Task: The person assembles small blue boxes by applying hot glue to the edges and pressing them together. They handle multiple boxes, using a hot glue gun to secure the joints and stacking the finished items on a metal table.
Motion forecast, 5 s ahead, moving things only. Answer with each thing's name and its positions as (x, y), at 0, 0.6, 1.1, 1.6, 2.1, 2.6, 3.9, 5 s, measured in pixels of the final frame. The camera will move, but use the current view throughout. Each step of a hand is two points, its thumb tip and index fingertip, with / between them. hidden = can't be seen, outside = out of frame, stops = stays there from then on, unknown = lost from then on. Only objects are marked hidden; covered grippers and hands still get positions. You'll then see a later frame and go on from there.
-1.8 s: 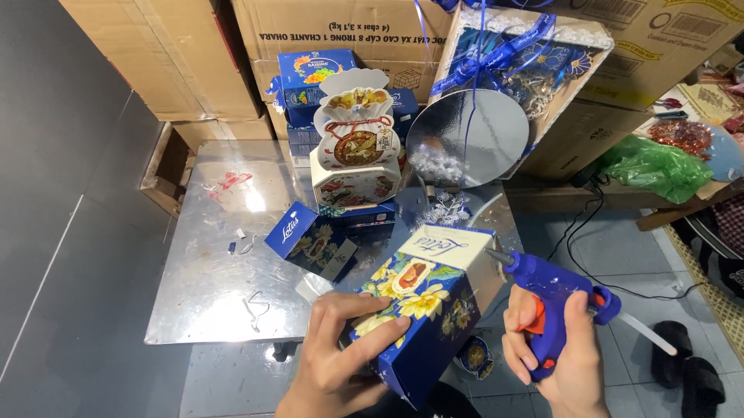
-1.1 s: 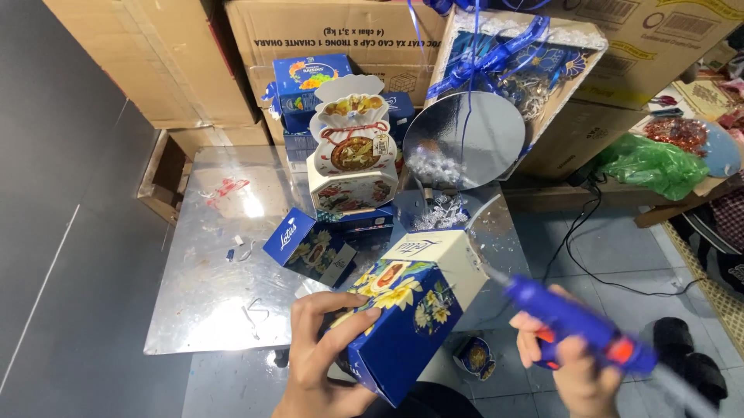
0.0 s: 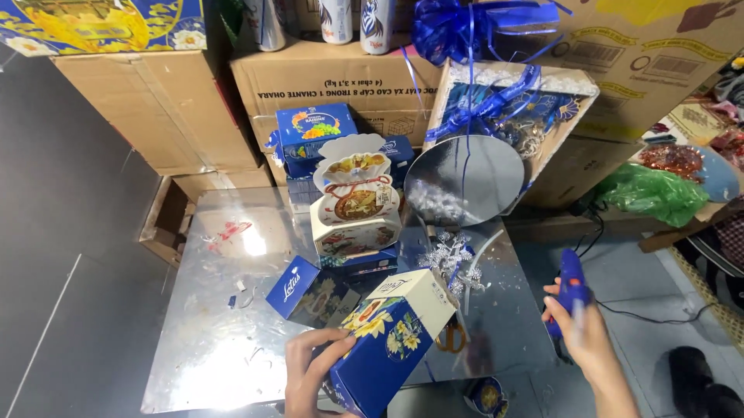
blue and cream Lotus box: (389, 337) (389, 341) (387, 341) (388, 341) (411, 330) (402, 331) (415, 294) (411, 287)
blue hot glue gun: (571, 290) (553, 310) (522, 307) (511, 305) stops
left hand: (376, 403)/(349, 337) (380, 403)/(351, 341) (379, 401)/(351, 341) (381, 397)/(352, 339) (392, 399)/(370, 355) (390, 367)/(342, 313) (323, 370)/(318, 354) (327, 368)/(328, 358)
right hand: (550, 299)/(557, 285) (545, 327)/(564, 311) (514, 322)/(532, 310) (503, 318)/(528, 305) (514, 322)/(541, 290) (477, 348)/(511, 279) (442, 293)/(446, 267) (437, 286)/(445, 258)

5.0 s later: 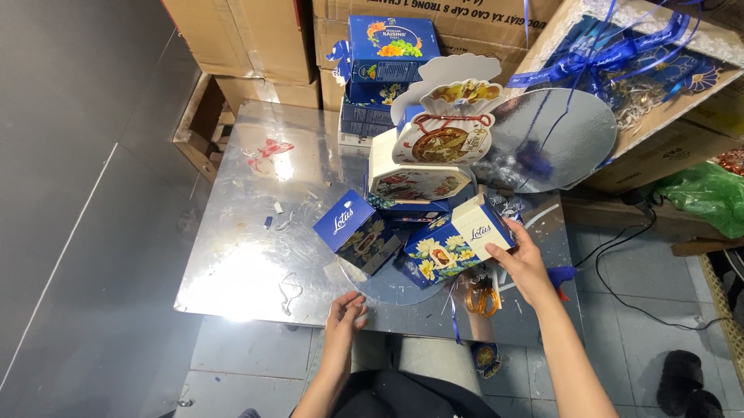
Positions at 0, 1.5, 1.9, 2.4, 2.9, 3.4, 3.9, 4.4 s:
left hand: (357, 304)/(357, 295) (358, 296)/(356, 283) (383, 311)/(387, 294) (375, 272)/(329, 242) (373, 264)/(335, 236) (368, 261)/(336, 233) stops

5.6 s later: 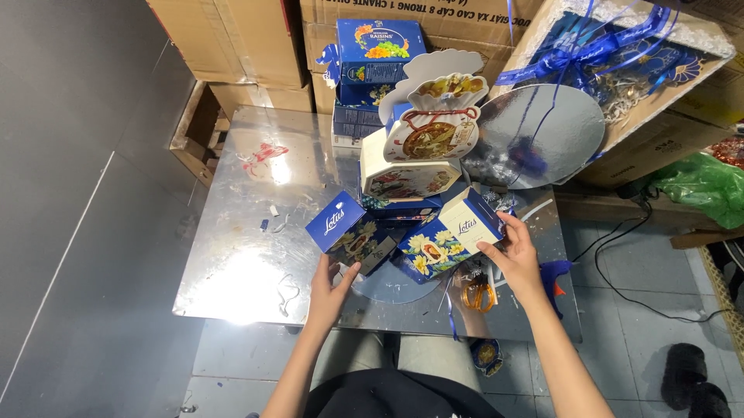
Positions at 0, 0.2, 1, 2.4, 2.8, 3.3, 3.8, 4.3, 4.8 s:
left hand: (361, 263)/(335, 237) (363, 264)/(336, 236) (364, 269)/(337, 242) (358, 261)/(336, 236) (362, 261)/(336, 238) (364, 273)/(324, 244) (367, 316)/(372, 301) (394, 305)/(396, 290) (395, 301)/(399, 285)
right hand: (477, 245)/(498, 214) (475, 246)/(498, 216) (472, 248)/(496, 214) (472, 249)/(497, 215) (473, 248)/(497, 215) (481, 241)/(515, 210) (465, 315)/(449, 258) (496, 300)/(470, 282) (526, 293)/(497, 279)

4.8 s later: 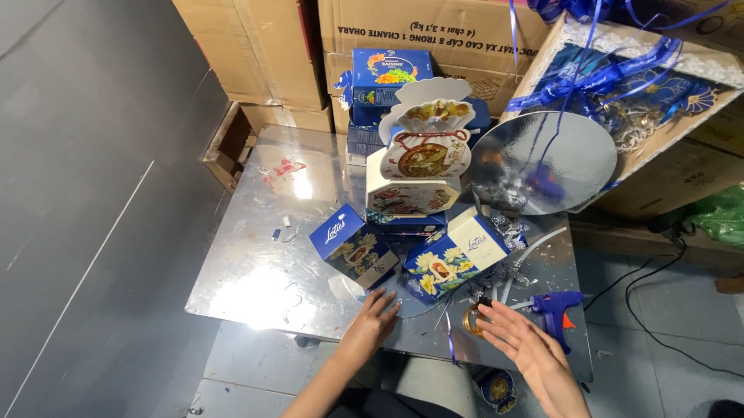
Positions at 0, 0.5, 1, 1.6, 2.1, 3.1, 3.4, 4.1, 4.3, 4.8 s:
left hand: (395, 318)/(399, 302) (405, 313)/(405, 295) (453, 330)/(468, 293) (431, 318)/(417, 273) (388, 303)/(381, 300) (361, 275)/(342, 253) (358, 272)/(342, 252) (357, 274)/(344, 254) (358, 274)/(345, 254) (367, 279)/(346, 256)
right hand: (519, 318)/(493, 302) (520, 236)/(521, 212) (485, 224)/(488, 202) (491, 229)/(488, 211) (482, 258)/(491, 219) stops

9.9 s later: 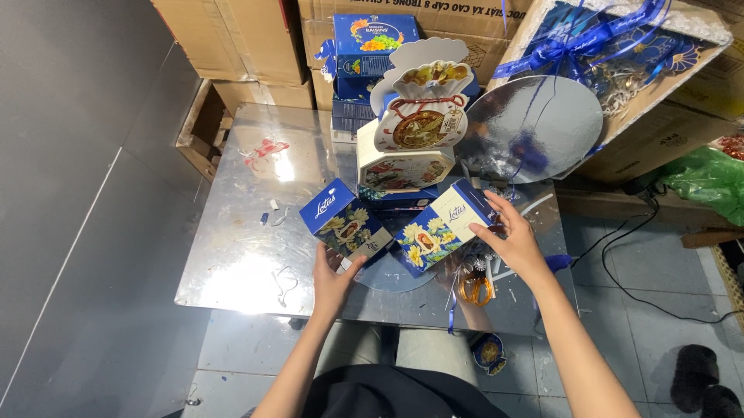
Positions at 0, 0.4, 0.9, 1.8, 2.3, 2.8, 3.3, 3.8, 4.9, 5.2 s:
blue hot glue gun: (556, 262) (556, 262) (556, 262) (628, 270) (441, 270) (419, 253) (416, 252) (418, 252) (449, 267) (597, 260)
right hand: (471, 229)/(487, 194) (471, 229)/(488, 192) (564, 229)/(575, 207) (627, 281)/(613, 273) (432, 275)/(428, 287) (413, 259)/(412, 278) (409, 259)/(411, 272) (411, 261)/(417, 262) (455, 272)/(439, 289) (583, 265)/(591, 262)

